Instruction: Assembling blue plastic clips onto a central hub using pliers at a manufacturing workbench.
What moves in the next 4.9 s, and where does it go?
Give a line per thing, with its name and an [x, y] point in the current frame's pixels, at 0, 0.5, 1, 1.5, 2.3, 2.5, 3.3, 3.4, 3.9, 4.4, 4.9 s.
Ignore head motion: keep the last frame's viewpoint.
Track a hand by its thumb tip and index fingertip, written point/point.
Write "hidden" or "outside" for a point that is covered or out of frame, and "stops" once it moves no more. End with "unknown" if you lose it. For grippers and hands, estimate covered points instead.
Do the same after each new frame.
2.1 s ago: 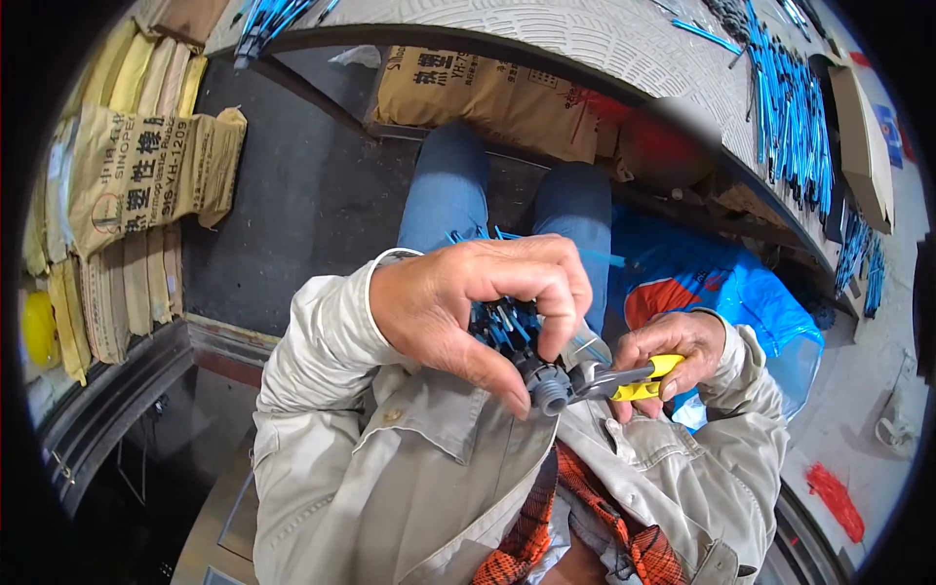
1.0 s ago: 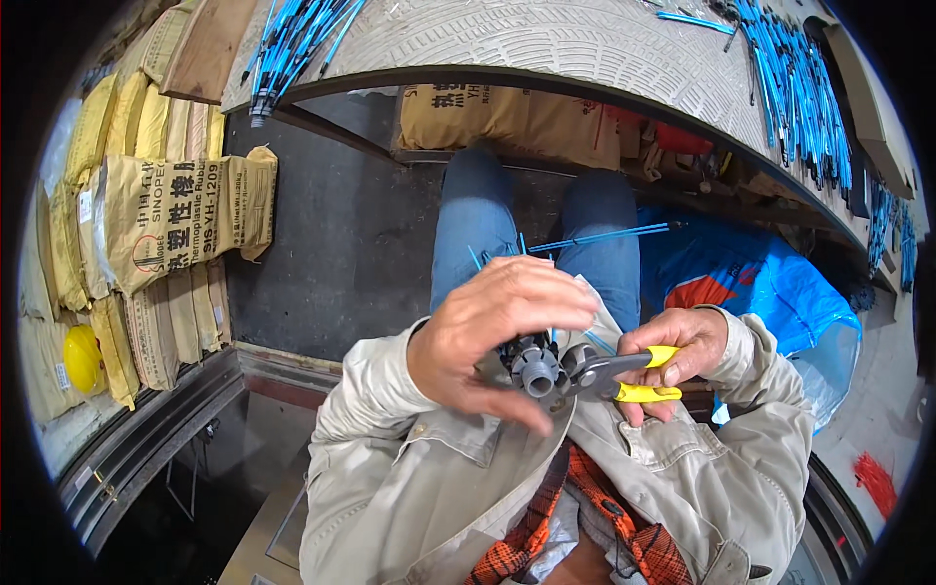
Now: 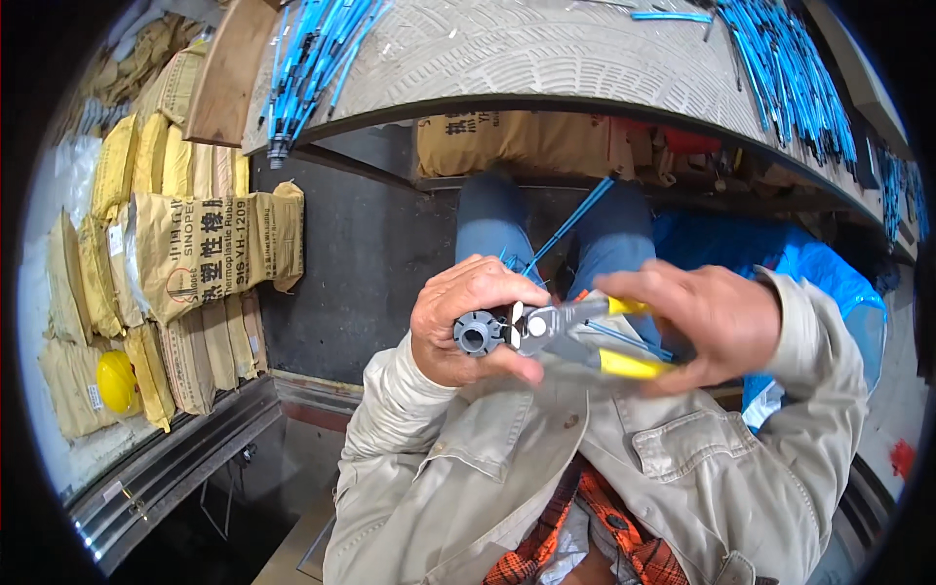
yellow-handled pliers: [578, 331] [585, 319] [583, 315] [588, 272] [610, 320] [585, 324] [615, 252] [628, 255] [561, 147] [482, 183] [468, 200]
blue rib and clip assembly: [494, 319] [490, 302] [492, 304] [503, 293] [517, 294] [504, 287] [577, 340] [594, 344] [461, 304] [481, 319] [486, 316]
left hand: [553, 397]/[554, 296] [544, 377]/[553, 287] [543, 375]/[544, 290] [574, 348]/[543, 268] [557, 382]/[572, 249] [529, 382]/[561, 250] [625, 364]/[560, 271] [631, 357]/[610, 286] [486, 310]/[457, 253] [494, 331]/[465, 278] [499, 325]/[476, 286]
right hand: [677, 391]/[617, 370] [645, 368]/[608, 321] [674, 345]/[650, 313] [643, 247]/[628, 221] [673, 356]/[668, 372] [637, 359]/[641, 387] [580, 324]/[575, 289] [598, 338]/[590, 300] [526, 243]/[509, 223] [483, 304]/[477, 292] [512, 284]/[487, 255]

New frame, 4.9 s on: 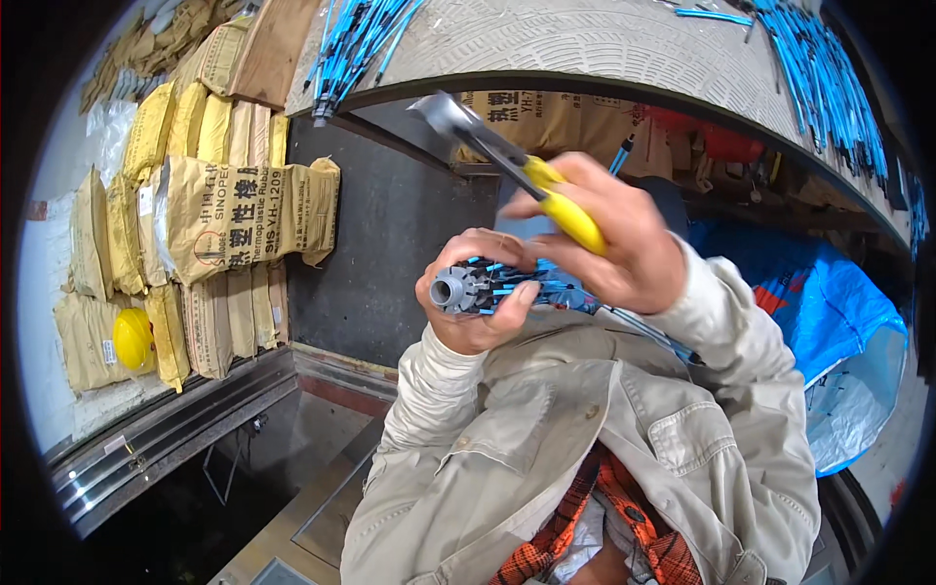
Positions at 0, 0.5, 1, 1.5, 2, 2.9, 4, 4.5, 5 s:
yellow-handled pliers: [512, 167] [589, 232] [588, 229] [597, 225] [601, 271] [580, 266] [595, 295] [610, 278] [608, 252]
blue rib and clip assembly: [519, 288] [500, 278] [490, 276] [495, 276] [488, 278] [487, 298] [493, 294] [505, 286] [507, 279]
left hand: [532, 299]/[513, 255] [530, 277]/[504, 236] [531, 278]/[502, 235] [539, 279]/[512, 234] [531, 293]/[503, 250] [538, 302]/[513, 268] [544, 357]/[548, 272] [565, 350]/[560, 259] [581, 329]/[550, 237]
right hand: [550, 255]/[528, 221] [639, 215]/[610, 198] [628, 199]/[614, 188] [650, 197]/[637, 181] [652, 265]/[638, 253] [621, 231]/[612, 225] [669, 338]/[632, 247] [694, 327]/[655, 277] [677, 244]/[671, 216]

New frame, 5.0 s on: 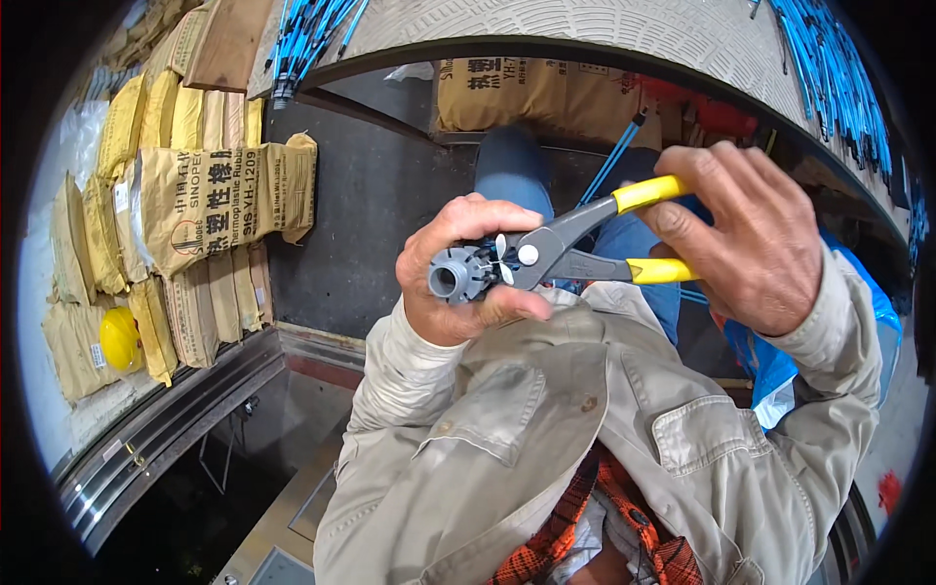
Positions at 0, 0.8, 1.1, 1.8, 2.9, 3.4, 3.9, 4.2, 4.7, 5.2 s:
yellow-handled pliers: [597, 243] [615, 269] [592, 279] [640, 267] [660, 3] [717, 43] stops
blue rib and clip assembly: [483, 271] [487, 289] [476, 288] [503, 291] [445, 270] [493, 291] [532, 272] [552, 300] [551, 317] [535, 318]
left hand: [565, 324]/[531, 222] [541, 358]/[525, 273] [528, 367]/[512, 271] [501, 403]/[533, 262] [274, 250]/[304, 220] [410, 224]/[436, 208] [521, 278]/[510, 224] [551, 315]/[532, 276] [558, 336]/[535, 309] [525, 316]/[514, 307]
right hand: [673, 229]/[667, 199] [684, 317]/[683, 271] [648, 298]/[645, 271] [707, 290]/[699, 265] [658, 50]/outside [517, 314]/[482, 287] [527, 260]/[535, 248] [555, 284]/[565, 274] [558, 309]/[570, 295] [550, 331]/[560, 296]

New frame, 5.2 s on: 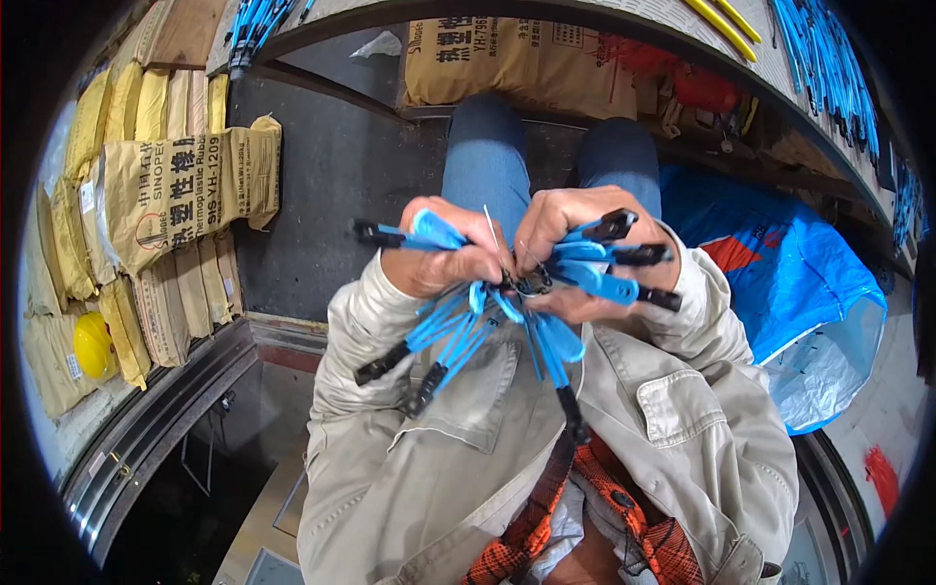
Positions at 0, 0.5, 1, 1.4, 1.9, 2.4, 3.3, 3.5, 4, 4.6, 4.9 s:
blue rib and clip assembly: [515, 290] [496, 271] [470, 190] [446, 149] [468, 138] [478, 140] [480, 227] [509, 263] [533, 316] [534, 289] [522, 233]
left hand: [503, 288]/[490, 278] [490, 310]/[494, 270] [479, 186]/[466, 118] [449, 152]/[410, 107] [445, 140]/[424, 103] [435, 138]/[413, 100] [446, 228]/[467, 201] [493, 291]/[514, 262] [530, 339]/[526, 304] [528, 306]/[514, 301] [506, 248]/[518, 222]
right hand: [532, 303]/[543, 263] [531, 268]/[536, 222] [589, 69]/[599, 12] [525, 212]/[525, 193] [568, 194]/[566, 178] [650, 232]/[647, 220] [678, 267]/[691, 145] [564, 303]/[526, 109] [558, 307]/[540, 255] [552, 258]/[557, 250] [534, 226]/[537, 180]

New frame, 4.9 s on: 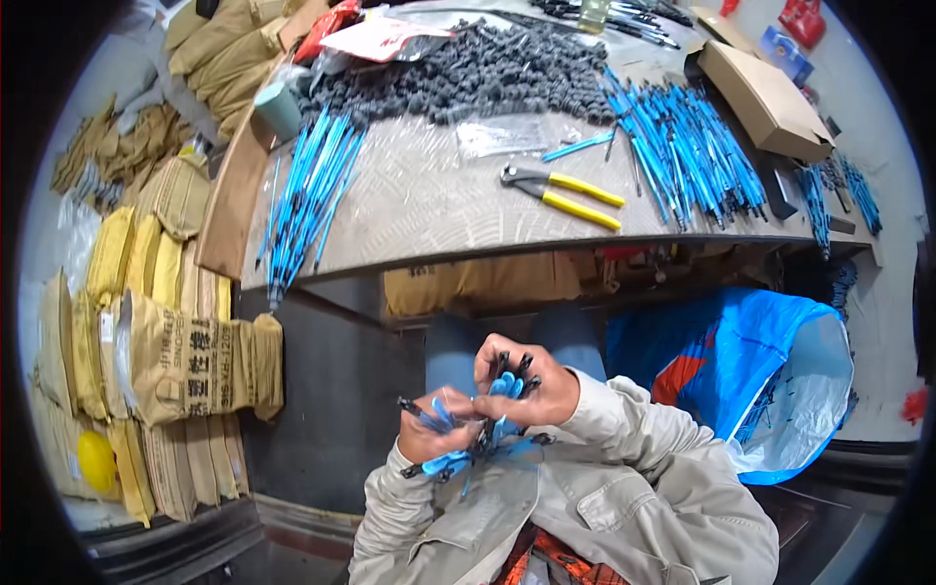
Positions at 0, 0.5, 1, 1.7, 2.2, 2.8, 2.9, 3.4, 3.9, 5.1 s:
blue rib and clip assembly: [480, 417] [436, 387] [447, 383] [490, 460] [483, 464] [501, 466] [500, 467] [497, 467] stops
gray notched hub with stem: hidden hidden hidden [472, 418] [492, 456] [498, 452] [499, 452] [494, 449] [496, 461] [490, 458]
left hand: [474, 429]/[478, 410] [413, 402]/[429, 384] [437, 409]/[448, 382] [489, 467]/[495, 439] [486, 480]/[491, 446] [504, 473]/[499, 442] [500, 470]/[492, 444] [504, 470]/[483, 455] [496, 489]/[481, 471] [504, 484]/[476, 470]
right hand: [484, 411]/[480, 382] [450, 119]/[450, 118] [467, 52]/[472, 53] [490, 385]/[472, 382] [513, 403]/[455, 376] [506, 464]/[495, 434] [509, 463]/[501, 437] [502, 449]/[494, 438] [506, 457]/[496, 446] [504, 463]/[506, 445]

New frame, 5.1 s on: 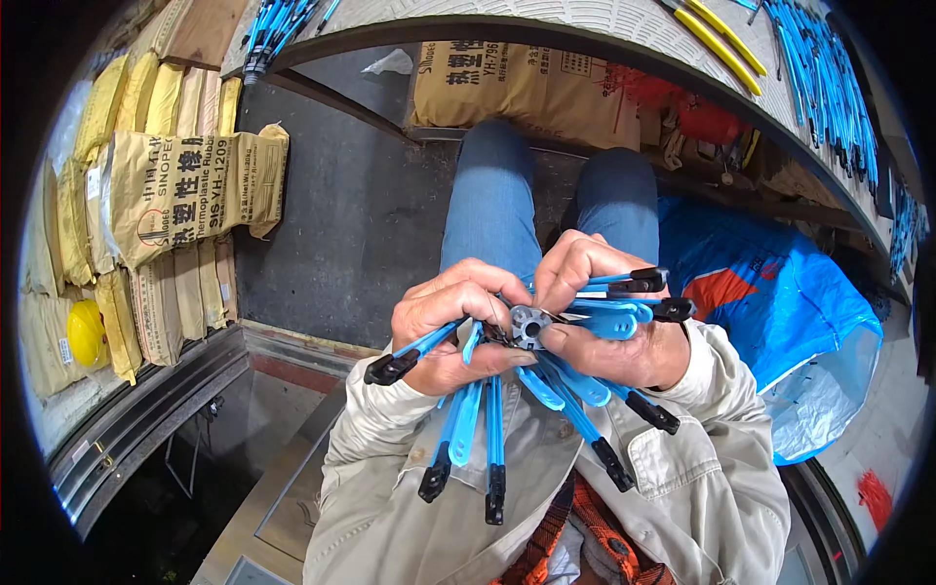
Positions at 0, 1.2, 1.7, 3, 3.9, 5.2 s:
blue rib and clip assembly: [526, 351] [517, 344] [535, 374] [514, 337] [533, 272] [485, 367]
gray notched hub with stem: [528, 328] [517, 321] [550, 357] [527, 332] [543, 283] [487, 358]
left hand: [535, 371]/[502, 340] [516, 354]/[510, 291] [527, 375]/[523, 316] [498, 308]/[494, 298] [527, 311]/[530, 258] [523, 401]/[515, 332]
right hand: [546, 342]/[559, 317] [526, 353]/[543, 298] [558, 395]/[559, 346] [523, 369]/[533, 321] [559, 341]/[568, 273] [512, 360]/[513, 351]

